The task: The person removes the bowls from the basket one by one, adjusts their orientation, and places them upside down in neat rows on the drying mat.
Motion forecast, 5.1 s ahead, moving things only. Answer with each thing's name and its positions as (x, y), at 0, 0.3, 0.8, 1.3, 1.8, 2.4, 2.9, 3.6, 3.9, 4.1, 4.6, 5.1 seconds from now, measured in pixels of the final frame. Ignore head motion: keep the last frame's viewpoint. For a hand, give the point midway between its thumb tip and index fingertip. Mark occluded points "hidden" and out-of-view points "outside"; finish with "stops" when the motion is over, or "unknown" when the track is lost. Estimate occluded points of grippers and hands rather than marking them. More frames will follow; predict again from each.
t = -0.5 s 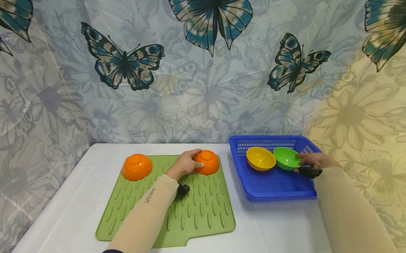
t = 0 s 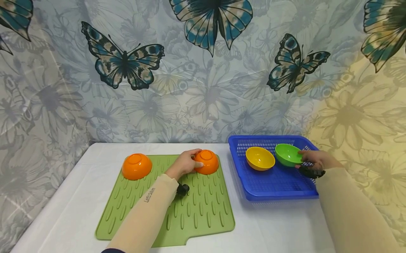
green plastic bowl: (289, 155) (290, 154) (292, 153) (281, 153) (262, 160) (252, 169) (236, 178) (222, 185) (212, 183) (208, 180) (208, 186) (213, 200)
left hand: (209, 158) (209, 158) (209, 158) (208, 158) (209, 158) (212, 153) (226, 172) (216, 184) (209, 185) (206, 186) (205, 208) (210, 225)
right hand: (309, 158) (308, 158) (307, 155) (297, 153) (278, 158) (269, 166) (253, 175) (239, 181) (247, 165) (247, 164) (242, 166) (234, 179)

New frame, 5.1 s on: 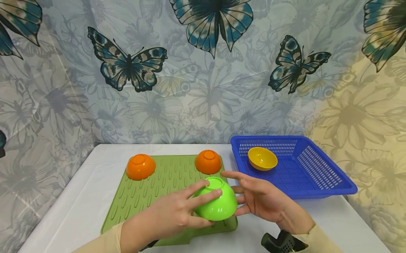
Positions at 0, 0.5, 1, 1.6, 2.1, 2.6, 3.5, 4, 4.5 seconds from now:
green plastic bowl: (216, 199) (217, 203) (219, 201) (219, 195) (215, 195) (200, 200) (146, 200) (133, 205) (128, 206)
left hand: (213, 223) (213, 227) (217, 226) (220, 190) (217, 193) (201, 197) (145, 197) (130, 203) (125, 203)
right hand: (236, 178) (228, 192) (228, 192) (232, 190) (223, 196) (213, 198) (158, 196) (145, 200) (140, 202)

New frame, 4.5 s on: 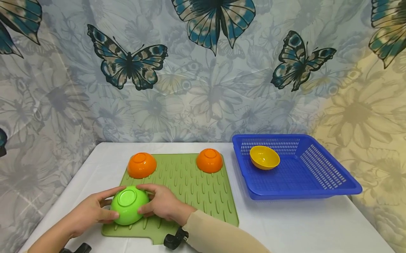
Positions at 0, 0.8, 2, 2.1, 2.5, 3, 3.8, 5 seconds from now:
right hand: (141, 200) (139, 203) (164, 179) (173, 173) (220, 144) (273, 119) (289, 143) (278, 158)

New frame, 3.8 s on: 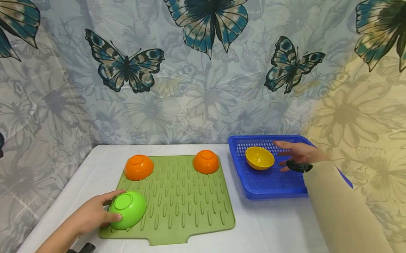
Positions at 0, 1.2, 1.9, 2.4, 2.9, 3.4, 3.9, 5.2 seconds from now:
yellow plastic bowl: (259, 158) (258, 158) (272, 157) (270, 154) (259, 158) (241, 168) (230, 176) (207, 191)
left hand: (129, 204) (128, 205) (128, 205) (128, 205) (129, 205) (129, 204) (152, 189) (203, 189)
right hand: (283, 143) (273, 159) (287, 156) (285, 154) (275, 158) (257, 167) (245, 175) (224, 189)

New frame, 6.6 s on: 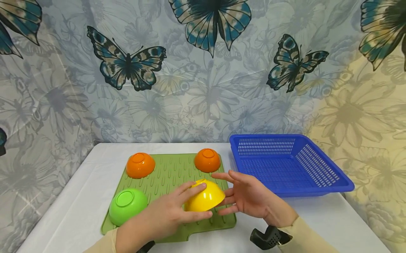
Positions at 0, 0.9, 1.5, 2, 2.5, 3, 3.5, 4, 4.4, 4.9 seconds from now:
yellow plastic bowl: (204, 196) (211, 207) (209, 193) (207, 192) (209, 194) (211, 198) (212, 200) stops
left hand: (205, 216) (212, 234) (209, 192) (208, 188) (210, 191) (213, 194) stops
right hand: (225, 175) (223, 192) (221, 182) (219, 190) (220, 192) (222, 196) (223, 198) stops

